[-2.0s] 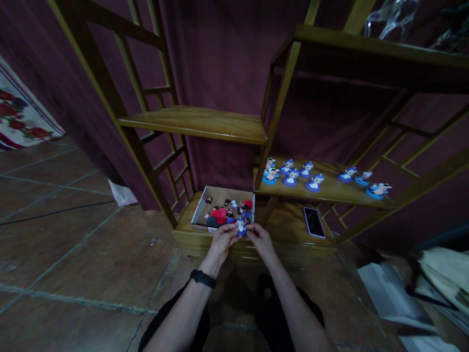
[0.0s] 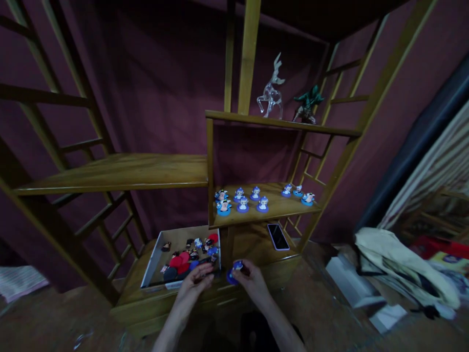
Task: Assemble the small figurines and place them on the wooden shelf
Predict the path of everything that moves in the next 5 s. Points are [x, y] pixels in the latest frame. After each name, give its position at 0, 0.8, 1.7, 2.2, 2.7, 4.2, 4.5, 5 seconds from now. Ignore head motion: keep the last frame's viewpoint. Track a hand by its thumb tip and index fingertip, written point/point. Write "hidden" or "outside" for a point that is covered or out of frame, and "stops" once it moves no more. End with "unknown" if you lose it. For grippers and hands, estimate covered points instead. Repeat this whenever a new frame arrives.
purple and white figurine on a round base: [236, 271] [273, 187] [270, 191] stops
left hand: [214, 275]/[211, 266] [212, 272]/[213, 268] [211, 273]/[212, 270] [212, 273]/[212, 270] [212, 275]/[212, 271] [209, 275]/[209, 272] [189, 270]/[187, 267] [159, 265]/[154, 261]
right hand: [234, 273]/[234, 265] [270, 187]/[270, 183] [273, 193]/[270, 187] [288, 189]/[284, 186] [288, 191]/[284, 188] [273, 190]/[268, 186] [282, 199]/[277, 195] [203, 257]/[200, 259]

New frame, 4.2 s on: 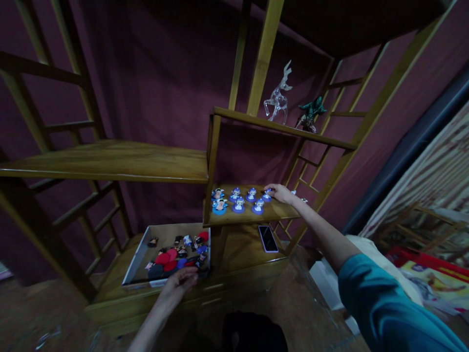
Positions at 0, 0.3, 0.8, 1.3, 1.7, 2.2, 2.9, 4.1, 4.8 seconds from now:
round purple base: [182, 263] [182, 263] [182, 263] [182, 263] hidden hidden [173, 257] [152, 256] [174, 250]
left hand: [199, 275]/[198, 272] [178, 269]/[176, 266] [145, 263]/[140, 258] [115, 267]/[109, 263] [114, 267]/[107, 262] [116, 267]/[111, 260] [168, 258]/[171, 257] [147, 260]/[147, 254] [172, 251]/[173, 249]
right hand: [269, 193]/[265, 189] [279, 203]/[275, 199] [193, 257]/[190, 259] [184, 249]/[178, 250] [174, 258]/[170, 255] [182, 269]/[180, 260] [176, 258]/[174, 257] [180, 247]/[181, 243] [184, 252]/[187, 244]

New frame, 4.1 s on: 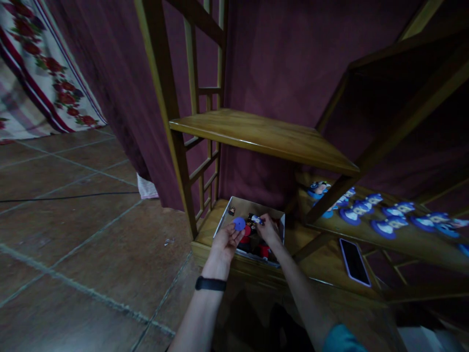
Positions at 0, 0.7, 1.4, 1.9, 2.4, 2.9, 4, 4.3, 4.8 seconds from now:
small purple and white figurine: [257, 220] [270, 230] [268, 230] [267, 231] [264, 233] [262, 234] [261, 232] [260, 231] [256, 226]
round purple base: [239, 224] [260, 228] [259, 228] [258, 230] [256, 232] [256, 232] [262, 239] [261, 237] [259, 234]
left hand: [236, 226]/[236, 221] [259, 229]/[259, 226] [260, 229]/[259, 226] [259, 229]/[258, 228] [258, 231]/[257, 230] [260, 234]/[256, 233] [263, 237]/[258, 234] [261, 237]/[257, 234] [255, 235]/[254, 231]
right hand: [258, 224]/[258, 220] [271, 235]/[272, 228] [270, 235]/[271, 228] [269, 237]/[270, 230] [267, 240]/[266, 231] [266, 240]/[262, 232] [265, 238]/[263, 234] [265, 237]/[262, 234] [266, 239]/[265, 229]

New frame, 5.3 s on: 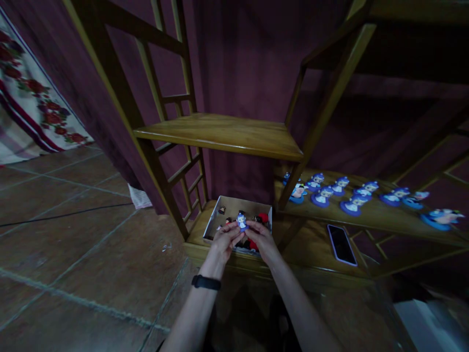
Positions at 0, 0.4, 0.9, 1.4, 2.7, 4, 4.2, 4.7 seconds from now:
small purple and white figurine: [241, 219] [241, 218] [241, 218] [240, 219] [241, 218] [242, 239] [244, 238] [246, 236]

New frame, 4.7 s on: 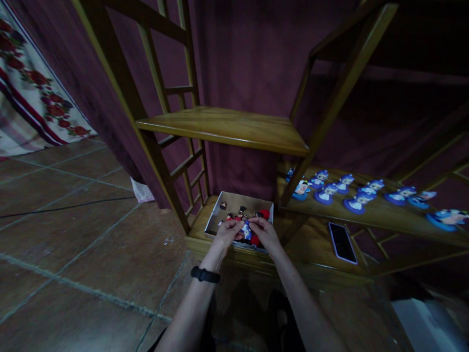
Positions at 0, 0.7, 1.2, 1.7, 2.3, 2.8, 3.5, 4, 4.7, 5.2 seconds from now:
small purple and white figurine: [247, 232] [246, 222] [247, 219] stops

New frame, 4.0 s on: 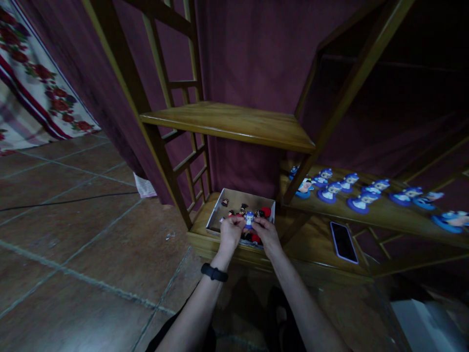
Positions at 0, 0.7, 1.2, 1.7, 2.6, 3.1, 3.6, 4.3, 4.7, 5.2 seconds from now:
left hand: [248, 221]/[246, 221] [249, 220]/[247, 221] [250, 220]/[248, 218] [252, 221]/[249, 219] [249, 220]/[245, 217] [249, 220]/[243, 214] [249, 222]/[248, 211] [245, 221]/[244, 214] [247, 222]/[245, 212] [247, 222]/[246, 216]

